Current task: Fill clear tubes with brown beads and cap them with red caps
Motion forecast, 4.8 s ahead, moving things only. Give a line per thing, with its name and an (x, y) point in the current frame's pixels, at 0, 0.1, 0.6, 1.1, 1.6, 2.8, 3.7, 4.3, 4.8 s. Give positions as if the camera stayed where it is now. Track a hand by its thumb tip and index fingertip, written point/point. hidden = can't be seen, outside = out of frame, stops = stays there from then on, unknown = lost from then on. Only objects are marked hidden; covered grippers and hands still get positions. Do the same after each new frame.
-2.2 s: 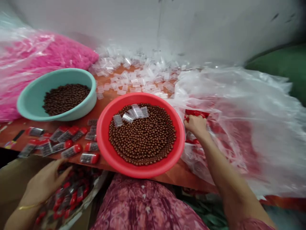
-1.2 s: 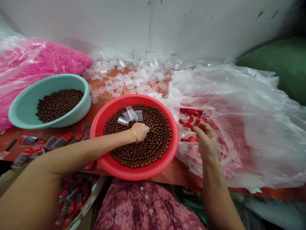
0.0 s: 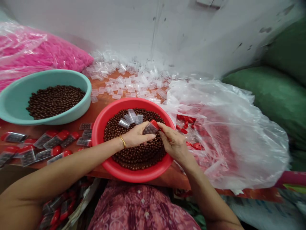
clear plastic tube: (149, 129) (149, 129) (148, 129) (143, 121) (147, 126) (147, 129) (149, 136) hidden hidden
red cap: (154, 125) (154, 125) (152, 126) (147, 139) (156, 114) (151, 126) (153, 135) (149, 142) hidden
left hand: (159, 137)/(155, 131) (159, 138)/(155, 131) (157, 140)/(154, 131) (156, 127)/(147, 123) (156, 133)/(153, 127) (153, 136)/(151, 134) (149, 143)/(145, 142) (148, 144)/(146, 141) unknown
right hand: (162, 133)/(155, 123) (161, 134)/(154, 124) (159, 134)/(152, 126) (153, 136)/(151, 137) (146, 119)/(149, 123) (156, 131)/(148, 120) (160, 113)/(148, 123) (150, 119)/(135, 112) (181, 129)/(182, 128)

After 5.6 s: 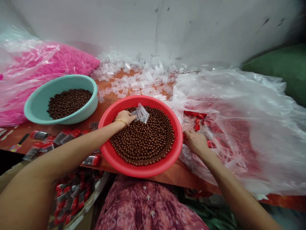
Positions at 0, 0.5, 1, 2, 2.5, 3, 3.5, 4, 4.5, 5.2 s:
clear plastic tube: (134, 114) (138, 135) (152, 121) (150, 129) (151, 129) (149, 134) hidden hidden hidden hidden
red cap: hidden (199, 130) (199, 129) (155, 123) (153, 124) (150, 130) (152, 143) hidden hidden hidden
red cap: hidden hidden hidden hidden hidden hidden hidden hidden (189, 131) (201, 128)
left hand: (137, 116)/(133, 121) (136, 137)/(133, 139) (155, 126)/(154, 123) (156, 136)/(155, 134) (154, 136)/(155, 129) (153, 138)/(151, 137) (150, 148)/(151, 141) unknown
right hand: (185, 136)/(184, 136) (192, 130)/(193, 135) (198, 131)/(190, 131) (153, 129)/(148, 124) (156, 125)/(149, 123) (154, 133)/(147, 128) (146, 121)/(139, 111) (187, 123)/(184, 121) (189, 132)/(192, 134) (198, 131)/(197, 129)

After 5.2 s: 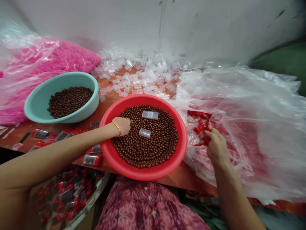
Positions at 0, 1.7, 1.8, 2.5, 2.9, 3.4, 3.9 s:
clear plastic tube: hidden (136, 109) (136, 109) (145, 118) (144, 119) (145, 116) (145, 119)
red cap: (207, 129) (145, 119) (144, 119) (151, 102) (150, 108) (157, 106) (151, 113)
left hand: (130, 126)/(126, 125) (145, 116)/(143, 109) (144, 116)/(143, 109) (149, 125)/(151, 120) (150, 126)/(152, 121) (149, 122)/(151, 117) (149, 126)/(149, 123)
right hand: (203, 132)/(202, 130) (147, 122)/(147, 120) (147, 121)/(147, 121) (143, 110)/(149, 115) (145, 116)/(146, 116) (157, 106)/(155, 114) (154, 115)/(148, 107)

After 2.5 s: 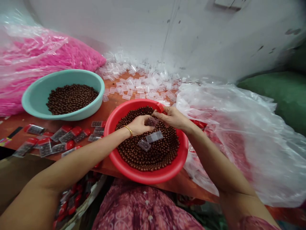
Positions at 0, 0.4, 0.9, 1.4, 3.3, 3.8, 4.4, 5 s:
red cap: (160, 107) (159, 113) (165, 112) (159, 117) hidden hidden hidden hidden
clear plastic tube: (144, 145) (144, 145) (144, 145) (144, 145) (144, 145) (144, 145) (151, 144) (143, 138)
right hand: (152, 114)/(157, 119) (154, 120)/(153, 120) (166, 112)/(162, 119) (163, 120)/(156, 112) (199, 137)/(200, 140) (192, 136)/(190, 140) (189, 142)/(184, 138) (201, 139)/(197, 132)

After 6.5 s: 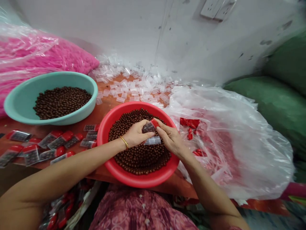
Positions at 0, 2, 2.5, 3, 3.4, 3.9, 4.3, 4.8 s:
clear plastic tube: (148, 141) (148, 141) (152, 139) (148, 137) (130, 135) (141, 130) (151, 125) (152, 129)
red cap: hidden hidden hidden hidden hidden hidden (187, 143) (196, 134)
clear plastic tube: (156, 140) (156, 140) (157, 139) (150, 137) (140, 115) (124, 124) stops
right hand: (157, 129)/(151, 118) (189, 133)/(190, 136) (187, 136)/(188, 136) (151, 140)/(151, 137) (147, 120)/(145, 110) (195, 136)/(187, 132) (191, 144)/(190, 144) (193, 136)/(191, 133)

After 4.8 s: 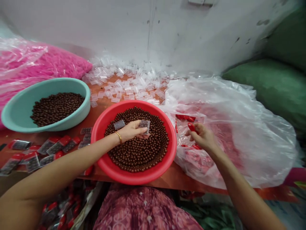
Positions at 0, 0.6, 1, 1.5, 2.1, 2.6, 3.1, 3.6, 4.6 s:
red cap: (191, 127) (153, 124) (158, 122) (149, 121) (148, 128) (148, 139) hidden hidden hidden
clear plastic tube: (119, 125) (119, 125) (119, 125) (119, 125) (119, 125) (119, 125) (119, 125) (121, 124) (143, 121)
red cap: hidden hidden hidden hidden hidden hidden hidden (182, 126) (189, 128)
left hand: (150, 130)/(147, 129) (151, 134)/(148, 132) (151, 133)/(148, 132) (151, 132)/(147, 130) (150, 139)/(147, 136) (147, 144)/(146, 140) unknown
right hand: (188, 130)/(187, 127) (147, 130)/(145, 124) (149, 129)/(155, 126) (152, 125)/(145, 116) (153, 122)/(146, 125) (145, 114)/(136, 109) (179, 123)/(177, 121) (180, 127)/(181, 127) (189, 126)/(183, 130)

